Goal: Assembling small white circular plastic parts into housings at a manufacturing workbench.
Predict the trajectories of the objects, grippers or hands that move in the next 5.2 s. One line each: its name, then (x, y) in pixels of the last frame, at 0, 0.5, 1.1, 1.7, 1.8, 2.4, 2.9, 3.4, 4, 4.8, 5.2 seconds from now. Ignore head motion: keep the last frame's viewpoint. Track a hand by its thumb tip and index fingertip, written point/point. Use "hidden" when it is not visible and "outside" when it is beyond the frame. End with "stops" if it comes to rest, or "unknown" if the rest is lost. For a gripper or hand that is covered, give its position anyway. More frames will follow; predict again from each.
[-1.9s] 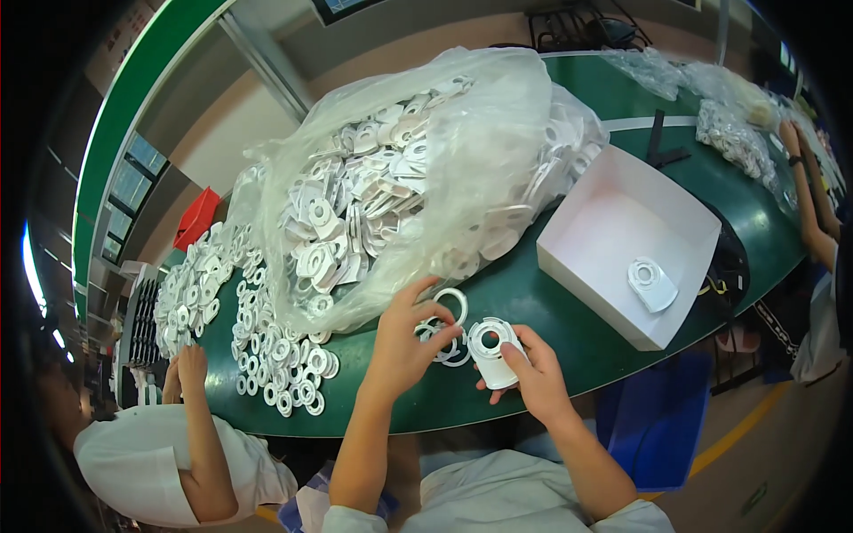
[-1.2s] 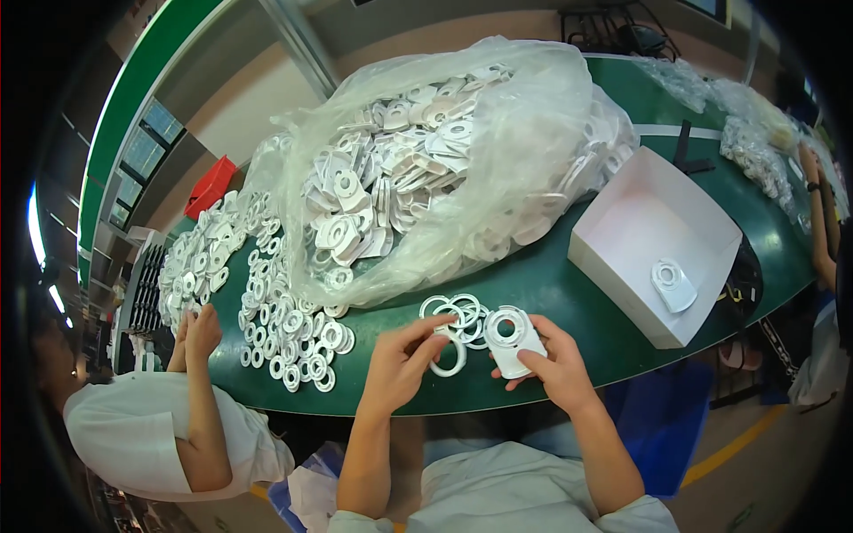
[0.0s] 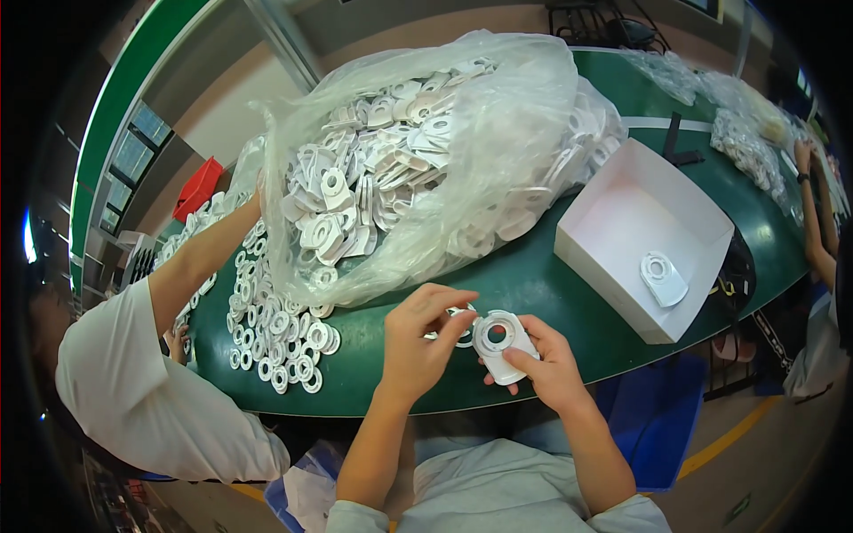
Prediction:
white plastic housing: (504, 348) (505, 351) (495, 362) (494, 361) (492, 358) (627, 272) stops
white plastic split ring: (497, 332) (495, 337) (493, 344) (486, 348) (484, 345) hidden hidden hidden hidden hidden hidden
white plastic housing: hidden hidden hidden hidden hidden (326, 236) (326, 236) (324, 230) (471, 347) (466, 373) (475, 361)
white plastic round insert: hidden hidden hidden hidden hidden hidden hidden hidden (447, 354) (462, 359) (475, 346)
left hand: (466, 318)/(473, 302) (472, 340)/(472, 326) (473, 347)/(475, 324) (488, 367)/(482, 320) (481, 364)/(478, 318) (338, 345)/(328, 332) (324, 332)/(315, 312) (339, 253)/(339, 241) (443, 355)/(436, 336) (458, 365)/(444, 345) (428, 343)/(426, 320)
right hand: (503, 353)/(493, 327) (500, 357)/(498, 335) (495, 345)/(485, 352) (507, 335)/(497, 354) (499, 344)/(492, 351) (699, 266)/(701, 229) (617, 341)/(605, 321) (498, 361)/(486, 362) (481, 355)/(470, 328) (472, 357)/(461, 355) (483, 347)/(469, 343)

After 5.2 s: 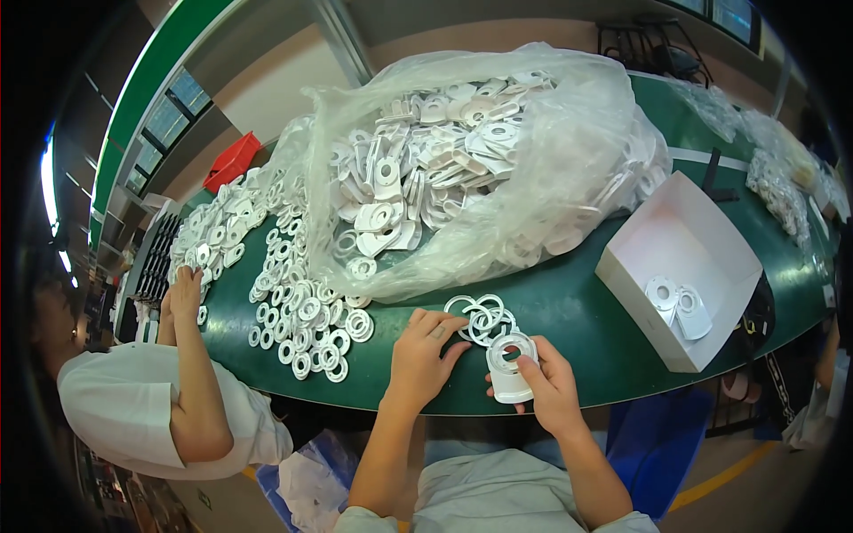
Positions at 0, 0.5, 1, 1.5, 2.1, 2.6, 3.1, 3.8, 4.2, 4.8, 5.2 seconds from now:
white plastic housing: (512, 368) (519, 362) (517, 362) (519, 362) (523, 351) (521, 352) (511, 361) (511, 362) (508, 362) (508, 378) (508, 375)
white plastic round insert: (512, 353) (521, 347) (517, 347) (519, 348) (526, 337) (523, 336) (506, 342) (506, 344) (503, 347) hidden hidden
white plastic split ring: hidden (475, 309) (456, 302) (441, 316) (460, 361) (462, 375) (498, 340) (505, 345) (503, 347) (511, 363) (505, 362)
tangled white split rings: (475, 317) (472, 315) (455, 313) (437, 324) stops
left hand: (463, 345)/(465, 322) (462, 316)/(462, 304) (456, 286)/(456, 283) (466, 297)/(463, 288) (446, 361)/(442, 349) (448, 393)/(455, 381) (488, 366)/(497, 354) (482, 384)/(510, 367) (479, 383)/(509, 367) (492, 373)/(496, 358) (484, 368)/(487, 358)
right hand: (520, 355)/(506, 349) (535, 348)/(513, 342) (535, 347)/(511, 342) (536, 346)/(511, 340) (543, 343)/(520, 329) (543, 344)/(519, 325) (517, 371)/(500, 336) (513, 375)/(499, 339) (513, 373)/(501, 348) (514, 380)/(509, 370) (516, 367)/(501, 367)

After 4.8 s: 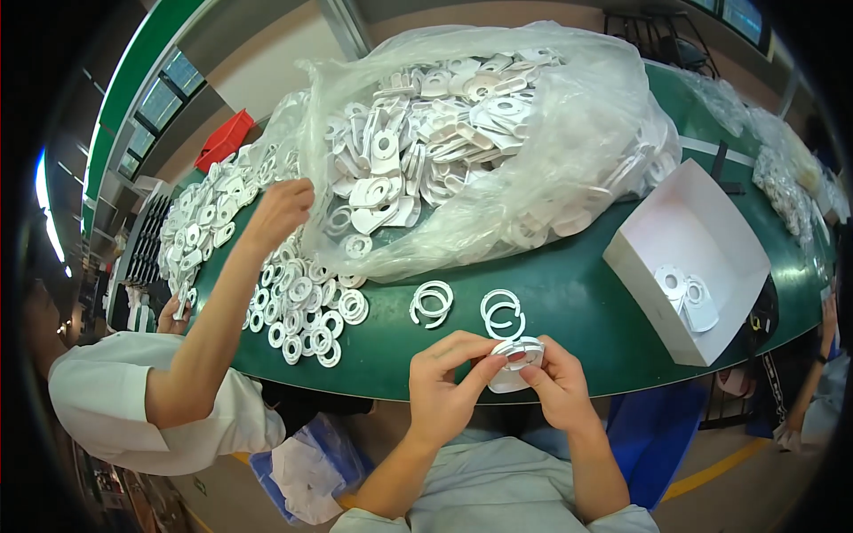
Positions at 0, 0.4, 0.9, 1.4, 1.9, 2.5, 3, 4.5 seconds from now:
white plastic housing: (514, 365) (514, 362) (507, 377) (511, 355) (523, 359) (727, 291) hidden hidden
white plastic housing: hidden hidden (377, 192) (377, 192) (377, 192) (369, 196) (517, 325) (511, 356)
left hand: (496, 360)/(501, 343) (488, 354)/(492, 343) (491, 363)/(498, 347) (499, 362)/(495, 322) (489, 368)/(489, 334) (376, 228)/(375, 214) (509, 367)/(514, 348) (439, 313)/(431, 291)
right hand: (519, 367)/(514, 356) (522, 354)/(506, 353) (514, 356)/(499, 369) (517, 359)/(505, 345) (529, 370)/(527, 340) (740, 298)/(748, 271) (521, 363)/(531, 310) (517, 350)/(507, 326)

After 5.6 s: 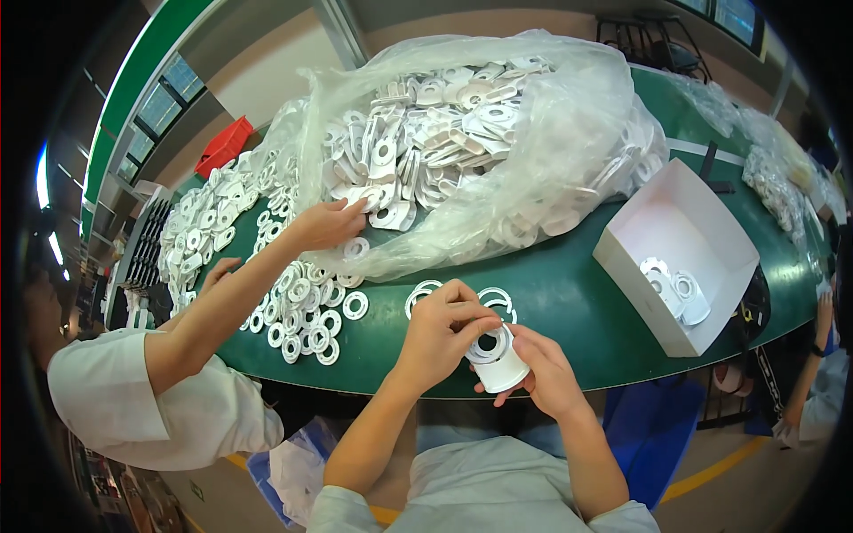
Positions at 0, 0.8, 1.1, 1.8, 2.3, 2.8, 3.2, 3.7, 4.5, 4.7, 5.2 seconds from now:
white plastic housing: (497, 358) (502, 359) (501, 364) (494, 377) (496, 359) (737, 288) (690, 274) stops
white plastic round insert: (488, 342) (495, 346) (494, 351) (490, 365) (487, 348) hidden hidden hidden hidden hidden hidden
white plastic split ring: (488, 342) (494, 345) (493, 349) (490, 361) (486, 345) hidden hidden hidden hidden hidden hidden
white plastic housing: hidden hidden hidden hidden hidden (391, 217) (391, 217) (385, 216) (501, 354) (503, 358) (509, 362)
white plastic round insert: (355, 305) (355, 305) (355, 305) (355, 305) (355, 305) (350, 308) (364, 260) (393, 287) (455, 340) (502, 341) (508, 345)
left hand: (491, 323)/(493, 313) (470, 352)/(475, 336) (473, 354)/(476, 340) (492, 359)/(487, 344) (471, 360)/(472, 327) (366, 319)/(358, 311) (382, 262)/(371, 249) (392, 225)/(385, 225) (446, 365)/(450, 340) (485, 372)/(502, 344) (482, 398)/(513, 355)
right hand: (516, 337)/(487, 329) (503, 365)/(496, 330) (504, 362)/(495, 343) (507, 349)/(493, 365) (497, 369)/(490, 347) (740, 306)/(759, 274) (733, 291)/(741, 260) (584, 391)/(572, 389) (507, 367)/(503, 324) (505, 374)/(501, 328) (512, 365)/(505, 327)

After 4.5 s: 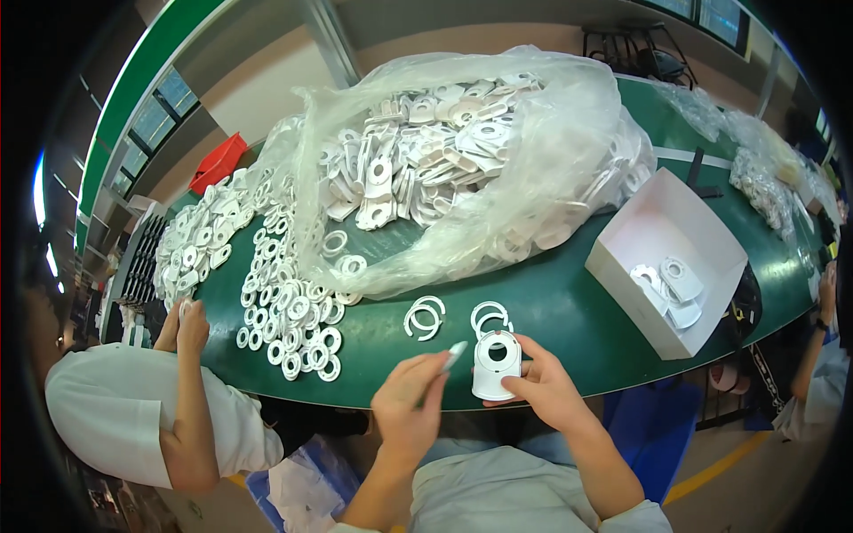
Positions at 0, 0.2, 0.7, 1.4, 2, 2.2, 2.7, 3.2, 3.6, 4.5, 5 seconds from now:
white plastic housing: (497, 366) (499, 370) (506, 374) (509, 389) (526, 373) (521, 371) (520, 370) (524, 372) (524, 373) (536, 378) (536, 377)
white plastic round insert: (453, 354) (499, 353) (504, 357) (507, 371) (526, 356) (522, 355) (525, 352) (528, 355) (529, 355) hidden hidden
white plastic split ring: (493, 326) (493, 326) (493, 326) (493, 326) (484, 313) (489, 331) (489, 334) (523, 354) (524, 356) (538, 361) (534, 360)
left hand: (444, 379)/(448, 354) (482, 385)/(499, 356) (481, 410)/(509, 367) (495, 381)/(490, 353) (476, 333)/(478, 324) (474, 324)/(475, 318) (489, 358)/(490, 338) (494, 383)/(523, 369) (501, 396)/(523, 375) (518, 373)/(521, 355) (515, 371)/(513, 360)
right hand: (504, 379)/(498, 338) (502, 386)/(496, 341) (509, 376)/(500, 340) (517, 372)/(499, 354) (541, 353)/(520, 346) (539, 349)/(516, 344) (541, 348)/(517, 340) (546, 344)/(517, 341) (537, 352)/(517, 344) (540, 375)/(531, 346) (549, 361)/(535, 353)

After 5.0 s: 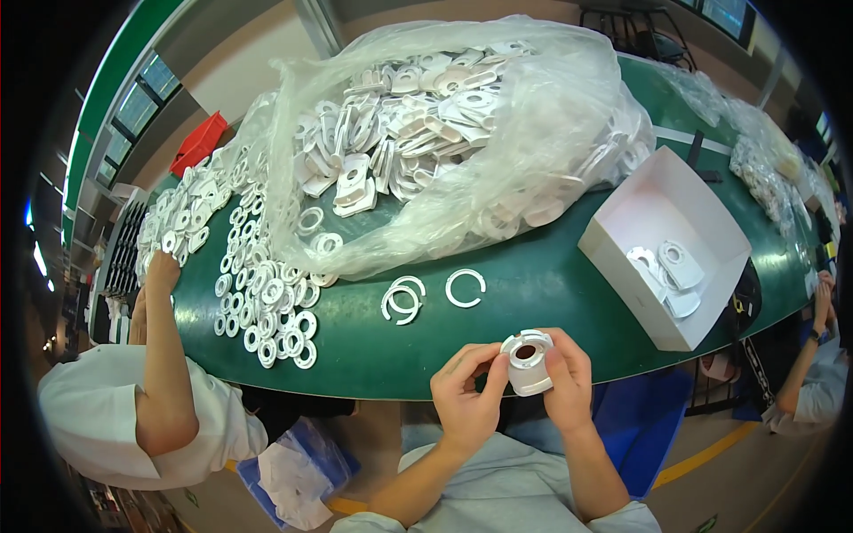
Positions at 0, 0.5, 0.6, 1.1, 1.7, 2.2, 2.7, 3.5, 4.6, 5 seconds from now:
white plastic housing: (528, 362) (522, 379) (517, 384) (511, 352) (736, 289) (680, 270) stops
white plastic split ring: (526, 346) (524, 360) (517, 364) (514, 334) hidden hidden hidden hidden hidden hidden
white plastic housing: hidden hidden hidden hidden (354, 180) (354, 180) (350, 175) (511, 321) stops
white plastic round insert: hidden hidden hidden hidden (309, 320) (311, 315) (358, 319) (461, 323) (505, 310) (502, 307)
white plastic split ring: (465, 288) (465, 288) (465, 288) (465, 288) (465, 288) (465, 288) (465, 288) (465, 288) (460, 283) (491, 300)
left hand: (506, 358)/(503, 345) (507, 363)/(514, 347) (508, 365)/(512, 352) (502, 358)/(494, 317) (375, 352)/(374, 340) (307, 324)/(306, 302) (347, 196)/(347, 190) (450, 337)/(443, 311) (458, 300)/(458, 289) (460, 294)/(464, 289)
right hand: (543, 348)/(527, 338) (526, 359)/(516, 362) (525, 360)/(517, 367) (524, 361)/(513, 330) (736, 295)/(753, 256) (729, 266)/(736, 233) (580, 371)/(567, 370) (528, 315)/(515, 305) (523, 321)/(510, 309) (518, 338)/(507, 304)

